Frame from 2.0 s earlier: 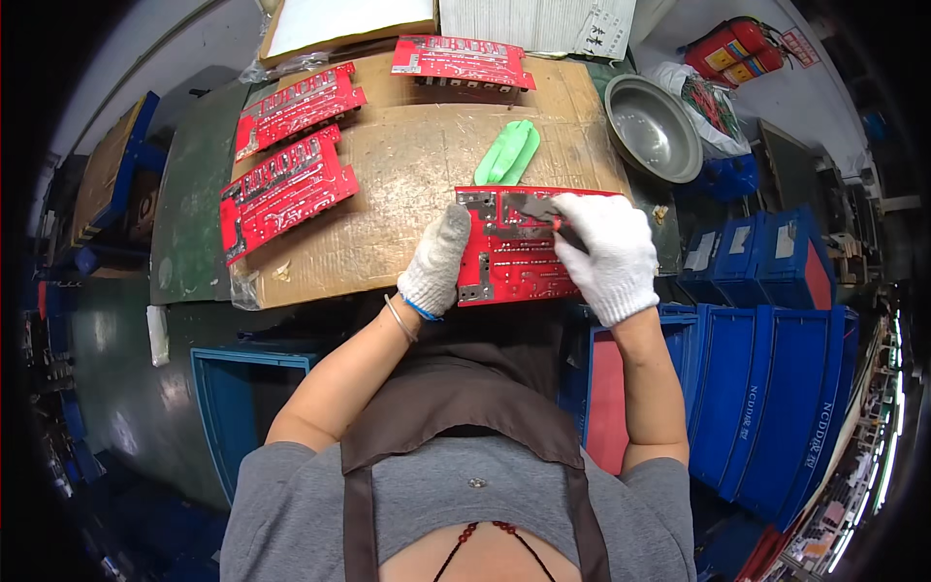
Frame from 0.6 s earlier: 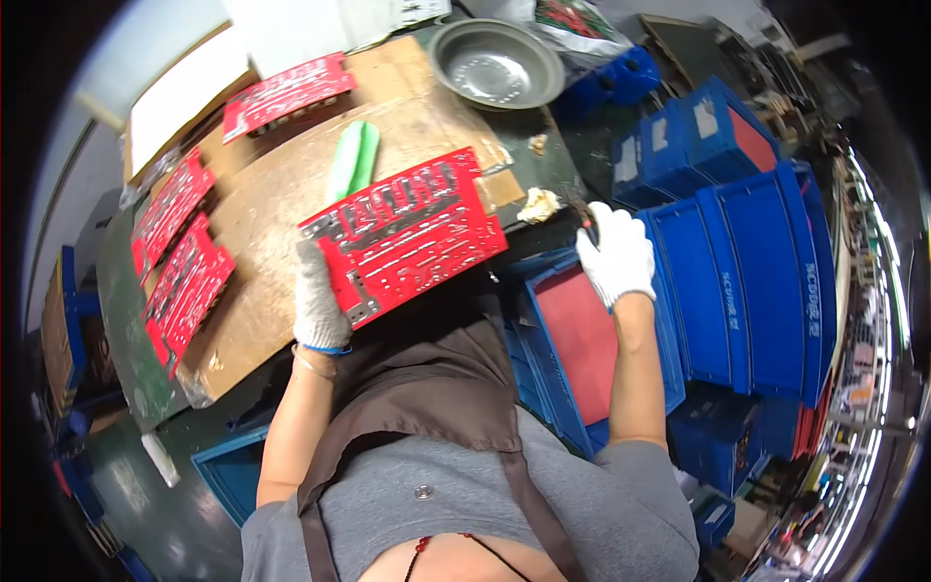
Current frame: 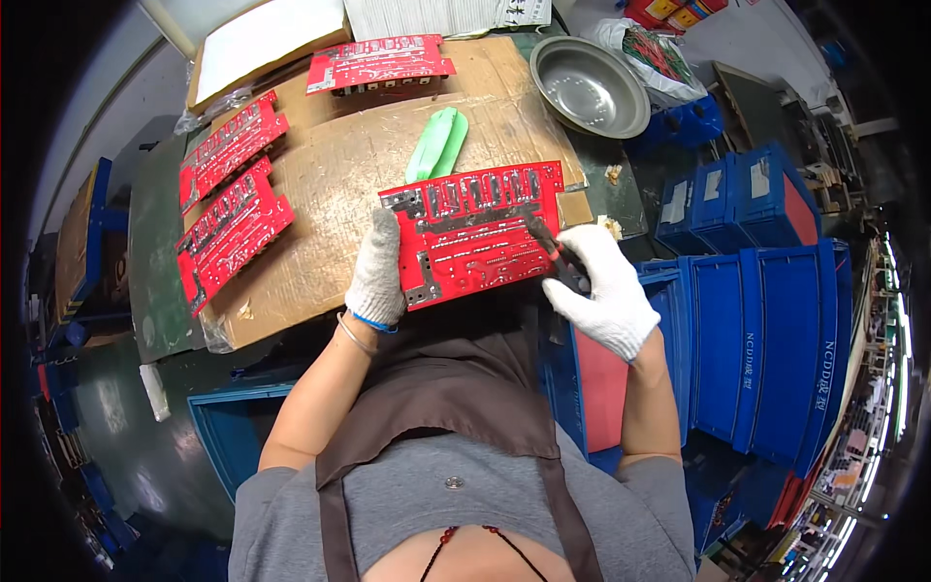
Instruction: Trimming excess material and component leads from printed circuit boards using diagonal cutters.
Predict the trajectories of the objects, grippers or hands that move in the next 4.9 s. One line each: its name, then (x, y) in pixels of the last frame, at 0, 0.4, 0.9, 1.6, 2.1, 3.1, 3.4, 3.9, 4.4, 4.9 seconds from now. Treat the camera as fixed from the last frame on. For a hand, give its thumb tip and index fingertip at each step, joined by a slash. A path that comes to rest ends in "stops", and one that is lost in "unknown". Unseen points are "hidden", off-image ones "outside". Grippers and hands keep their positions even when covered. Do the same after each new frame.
diagonal cutters: (553, 250) (540, 220) (544, 199) (510, 213) (490, 230) (494, 234) (491, 238) (507, 248) (490, 238) (522, 241)
right hand: (550, 289)/(554, 245) (556, 250)/(554, 200) (556, 233)/(561, 189) (530, 241)/(524, 191) (515, 266)/(514, 211) (508, 270)/(517, 215) (503, 278)/(515, 230) (507, 284)/(530, 233) (502, 277)/(517, 226) (516, 271)/(536, 235)

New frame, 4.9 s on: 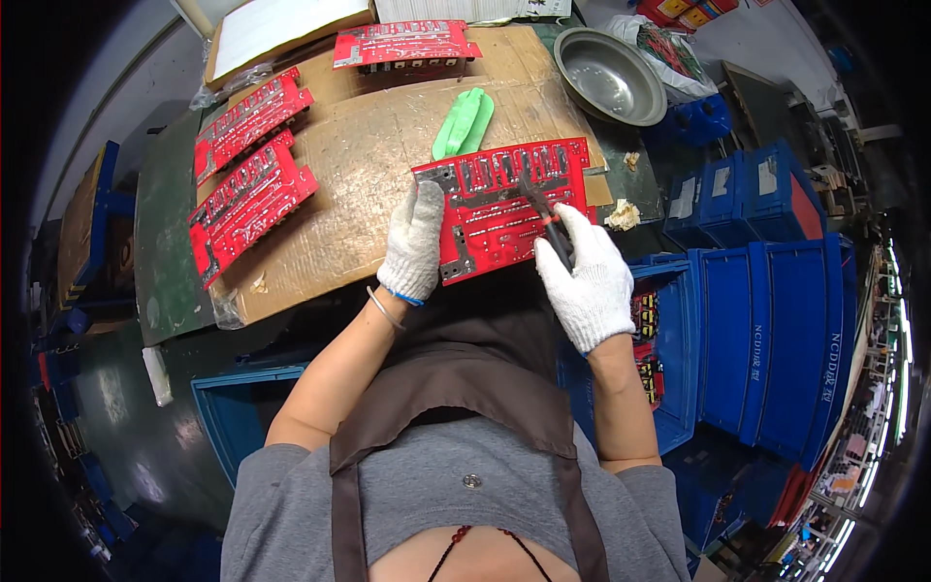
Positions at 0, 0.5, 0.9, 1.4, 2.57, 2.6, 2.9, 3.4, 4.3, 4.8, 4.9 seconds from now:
diagonal cutters: (547, 218) (521, 219) (560, 211) (599, 227) (591, 245) (588, 249) (585, 253) (608, 264) (555, 236) (529, 223) (539, 219)
left hand: (423, 183)/(451, 184) (417, 176)/(453, 183) (417, 179)/(452, 184) (410, 180)/(446, 183) (404, 176)/(433, 179) stops
right hand: (541, 247)/(561, 214) (530, 253)/(544, 197) (547, 237)/(566, 203) (592, 258)/(615, 221) (597, 270)/(609, 231) (594, 276)/(605, 236) (597, 282)/(604, 237) (609, 294)/(622, 252) (563, 268)/(568, 215) (550, 252)/(543, 202) (550, 248)/(548, 204)

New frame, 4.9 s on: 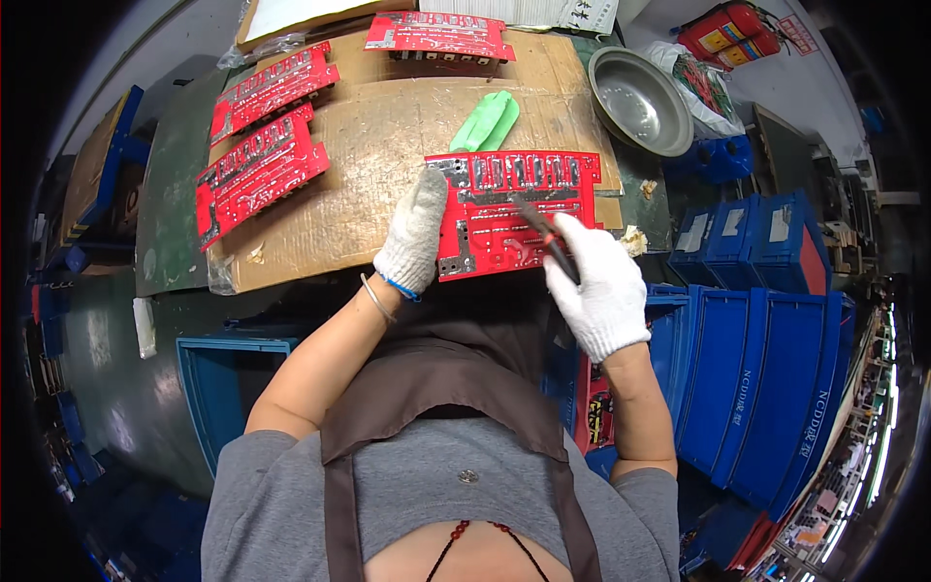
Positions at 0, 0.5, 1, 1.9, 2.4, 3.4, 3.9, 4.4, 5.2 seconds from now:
diagonal cutters: (547, 234) (660, 265) (623, 253) (580, 187) (588, 171) (507, 158) (535, 148) (633, 396) (640, 352)
red circuit board: (512, 212) (589, 215) (474, 159) (423, 154) (418, 150) (368, 141) (356, 111) (357, 87) (402, 105)
green plastic brush: (486, 125) (486, 125) (486, 125) (486, 125) (486, 125) (480, 131) (544, 125) stops
left hand: (427, 171)/(461, 179) (574, 189)/(582, 151) (360, 126)/(384, 118) (306, 146)/(332, 134) (294, 149)/(324, 135) (249, 141)/(282, 131) (277, 113)/(316, 89) (320, 48)/(305, 55) (355, 88)/(345, 69)
right hand: (553, 264)/(558, 220) (634, 271)/(641, 259) (598, 267)/(616, 242) (566, 215)/(594, 187) (574, 194)/(605, 174) (502, 186)/(517, 149) (531, 174)/(548, 166) (618, 392)/(631, 393) (622, 356)/(638, 350)

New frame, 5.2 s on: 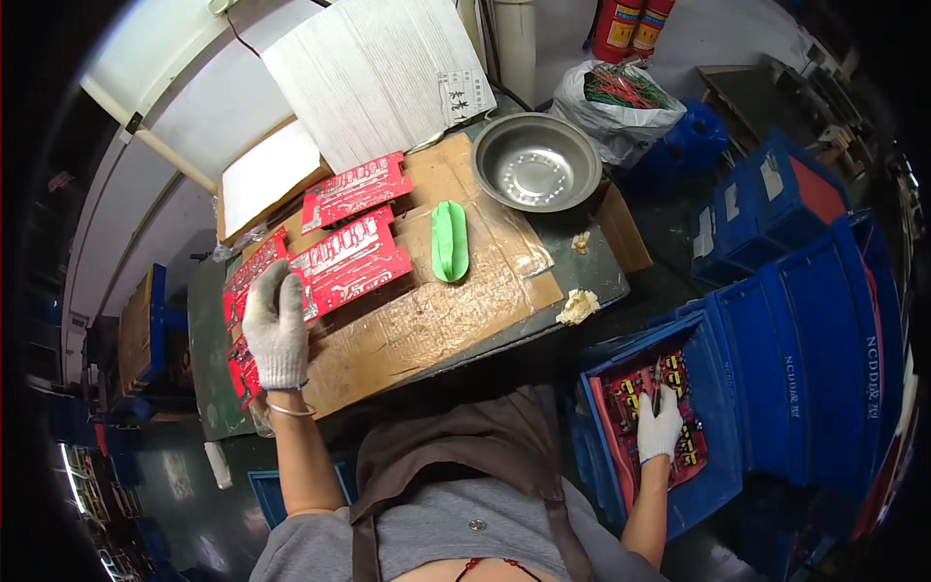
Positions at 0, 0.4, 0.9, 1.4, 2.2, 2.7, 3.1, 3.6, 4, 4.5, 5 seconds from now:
diagonal cutters: (656, 390) (551, 270) (508, 252) (391, 166) (385, 133) (392, 193) (397, 129) (294, 234) (275, 197) (306, 270) (265, 218)
red circuit board: (346, 263) (356, 263) (356, 263) (356, 263) (356, 263) (358, 267) (353, 192) (343, 196) stops
red circuit board: (355, 189) (355, 189) (355, 189) (354, 191) (333, 174) (324, 158) stops
red circuit board: (253, 274) (253, 274) (253, 274) (253, 274) (253, 274) (253, 274) (253, 274) (252, 277) (234, 234) (223, 224) (223, 224)
red circuit board: (243, 367) (243, 367) (243, 367) (243, 367) (243, 367) (243, 367) (243, 367) (243, 367) (243, 367) (243, 367) (227, 266)
left hand: (290, 280)/(281, 266) (348, 267)/(339, 253) (287, 281)/(272, 273) (320, 208)/(320, 217) (302, 199)/(297, 196) (328, 269)/(316, 250) (324, 195)/(304, 174) (236, 297)/(237, 301) (218, 260)/(214, 252) (221, 311)/(219, 322) (214, 285)/(208, 279)
right hand: (637, 401)/(654, 388) (550, 306)/(569, 261) (504, 279)/(515, 244) (392, 186)/(402, 180) (375, 154)/(385, 144) (380, 214)/(389, 211) (385, 157)/(400, 142) (288, 261)/(301, 250) (271, 228)/(278, 215) (302, 294)/(311, 283) (262, 249)/(269, 230)

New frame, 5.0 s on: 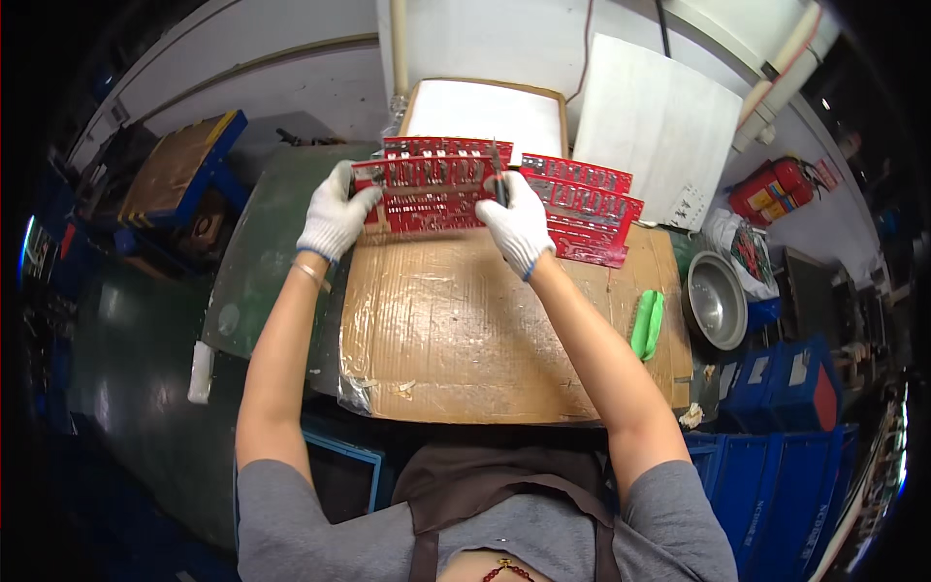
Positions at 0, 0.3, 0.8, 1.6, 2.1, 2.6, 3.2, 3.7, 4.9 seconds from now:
diagonal cutters: (499, 180) (549, 225) (697, 529) (691, 499) (752, 421) (718, 387) (693, 351) (662, 379) (681, 440)
red circuit board: (428, 194) (450, 187) (391, 162) (435, 185) stops
red circuit board: hidden hidden (662, 495) (672, 495) (706, 435) (647, 362) (657, 354) (626, 376) (602, 345)
left hand: (370, 195)/(362, 181) (390, 180)/(385, 168) (355, 161)/(341, 149) (437, 161)/(436, 151) (739, 396)/(732, 363) (654, 335)/(653, 327) (659, 322)/(656, 312) (623, 350)/(655, 308) (619, 326)/(640, 284)
right hand: (476, 208)/(487, 192) (526, 254)/(533, 234) (685, 518)/(686, 518) (675, 500)/(682, 497) (738, 440)/(758, 427) (705, 402)/(729, 378) (694, 377)/(720, 344) (651, 412)/(634, 383) (675, 460)/(686, 442)

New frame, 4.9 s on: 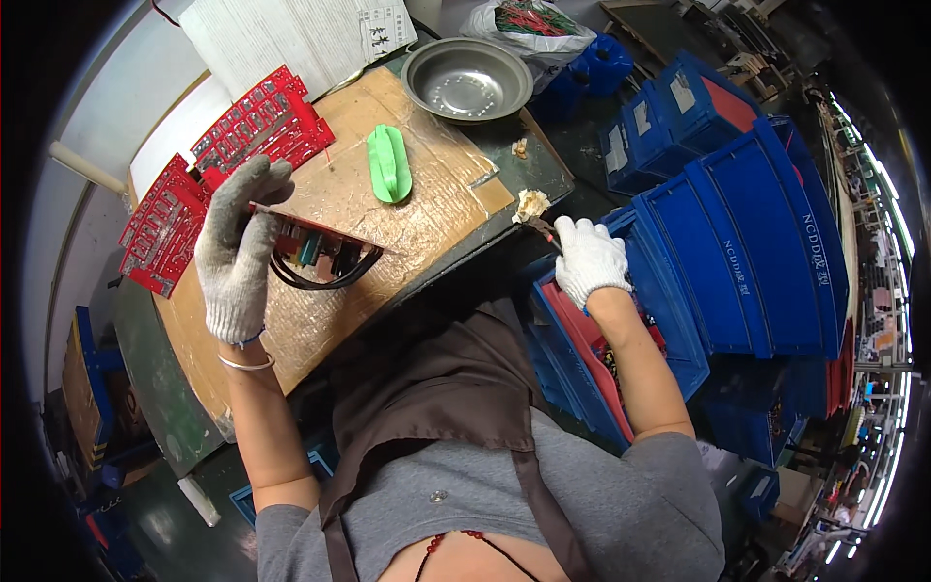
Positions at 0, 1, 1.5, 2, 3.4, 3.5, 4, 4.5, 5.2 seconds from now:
diagonal cutters: (550, 233) (475, 212) (470, 203) (467, 233) (441, 253) (431, 261) (565, 222) (549, 221) (310, 269)
red circuit board: (303, 233) (333, 200) (338, 192) (335, 205) (317, 218) (315, 220) (263, 240) (253, 299) (312, 285)
left hand: (264, 216)/(257, 162) (292, 178)/(293, 138) (291, 168)/(294, 140) (296, 173)/(302, 150) (275, 185)/(286, 159) (274, 192)/(283, 166) (202, 214)/(210, 182) (177, 329)/(193, 295) (211, 321)/(265, 256)
right hand: (559, 257)/(559, 231) (500, 233)/(471, 181) (498, 232)/(479, 182) (471, 262)/(453, 249) (436, 293)/(423, 289) (429, 308)/(416, 305) (560, 239)/(559, 228) (560, 242)/(560, 224) (345, 282)/(301, 252)

